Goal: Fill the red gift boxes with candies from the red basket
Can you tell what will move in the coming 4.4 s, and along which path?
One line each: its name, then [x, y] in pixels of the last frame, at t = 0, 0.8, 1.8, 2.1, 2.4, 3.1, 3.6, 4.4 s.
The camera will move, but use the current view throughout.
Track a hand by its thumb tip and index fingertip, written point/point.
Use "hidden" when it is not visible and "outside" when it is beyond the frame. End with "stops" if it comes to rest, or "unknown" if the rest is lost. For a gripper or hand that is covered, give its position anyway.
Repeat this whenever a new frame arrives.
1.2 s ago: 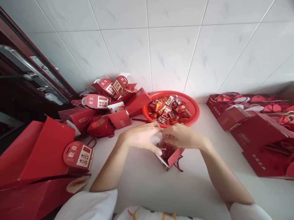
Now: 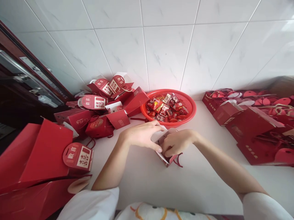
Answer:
red gift box with cord handles: [168, 152] [170, 151] [172, 152] [172, 151] [171, 151] [174, 147] stops
left hand: [161, 153]/[166, 132] [164, 152]/[167, 134] [169, 160]/[173, 145] [170, 152]/[163, 141] [169, 150]/[163, 139] [173, 148]/[169, 139] [172, 146]/[171, 139] [166, 148]/[171, 138]

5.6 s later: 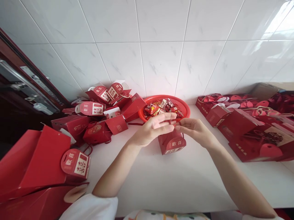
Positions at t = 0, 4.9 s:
left hand: [176, 127]/[178, 116] [172, 137]/[167, 140]

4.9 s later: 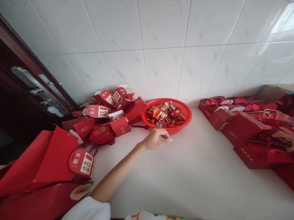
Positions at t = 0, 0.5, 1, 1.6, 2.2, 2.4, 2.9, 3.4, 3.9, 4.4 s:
red gift box with cord handles: [120, 124] [120, 124] [120, 124] [135, 133] [167, 149] [166, 149] [166, 152] [164, 151] stops
left hand: [172, 140]/[168, 142] [116, 106]/[117, 103] [115, 116]/[115, 116] [133, 118]/[132, 120] [160, 134]/[163, 138] [165, 139]/[162, 138] [150, 155]/[156, 141] [152, 163]/[152, 149] [154, 166]/[157, 133] [157, 159]/[158, 132]

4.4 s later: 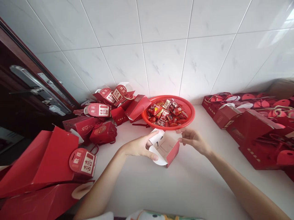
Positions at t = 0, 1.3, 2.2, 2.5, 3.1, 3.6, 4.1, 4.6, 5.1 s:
gold and red snack packet: hidden hidden hidden hidden hidden [163, 108] [163, 108] [165, 107] [175, 103]
left hand: [158, 159]/[160, 131] [161, 127]/[158, 121] [160, 127]/[163, 120] [160, 126]/[163, 121] [171, 112]/[170, 111] [157, 102]/[158, 99] [162, 113]/[160, 112] [165, 107]/[163, 103] [173, 99]/[174, 101]
right hand: [178, 140]/[177, 134] [174, 106]/[175, 107] [176, 105]/[176, 107] [175, 105]/[176, 108] [175, 106]/[176, 107] [175, 106]/[176, 108] [175, 107]/[176, 108] [175, 106]/[176, 107] [177, 102]/[175, 102]

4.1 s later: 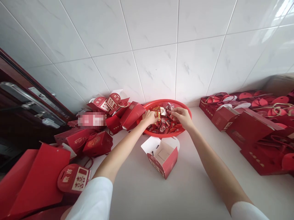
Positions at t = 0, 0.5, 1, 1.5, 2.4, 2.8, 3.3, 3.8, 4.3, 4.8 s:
gold and red snack packet: [158, 113] [161, 113] [168, 110] [182, 107] [180, 108] [181, 107] [177, 109] [177, 111] [184, 107] [181, 108]
small orange-red wrapped candy: hidden hidden hidden hidden [173, 126] [169, 116] [162, 142] hidden hidden hidden
small dark red wrapped candy: hidden hidden hidden hidden hidden hidden hidden hidden [170, 125] [166, 117]
left hand: [158, 119]/[157, 117] [161, 112]/[159, 108] [167, 104]/[169, 107] [175, 126]/[175, 124] [172, 129]/[174, 129] [169, 115]/[171, 115] [161, 138]/[164, 134] [160, 143]/[166, 136] [168, 130]/[172, 128] [168, 118]/[166, 123]
right hand: [170, 113]/[171, 113] [170, 112]/[171, 113] [171, 108]/[170, 108] [182, 104]/[184, 106] [180, 105]/[182, 106] [179, 106]/[181, 105] [176, 108]/[175, 106] [176, 110]/[176, 108] [182, 107]/[184, 105] [178, 107]/[179, 107]

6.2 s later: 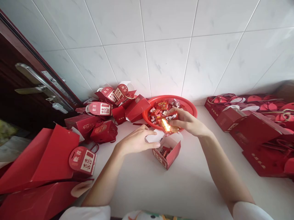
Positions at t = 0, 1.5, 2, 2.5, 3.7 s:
red gift box with cord handles: [167, 151] [168, 155] [170, 161] [170, 160] [200, 156]
gold and red snack packet: [168, 125] [169, 157] hidden hidden hidden
left hand: [160, 146]/[156, 134] [159, 160]/[157, 149] [168, 181]/[178, 152] [169, 158]/[160, 150] [185, 147]/[186, 145]
right hand: [169, 122]/[165, 117] [179, 153]/[175, 135] [177, 148]/[177, 139] [178, 152]/[175, 155] [200, 164]/[195, 144]

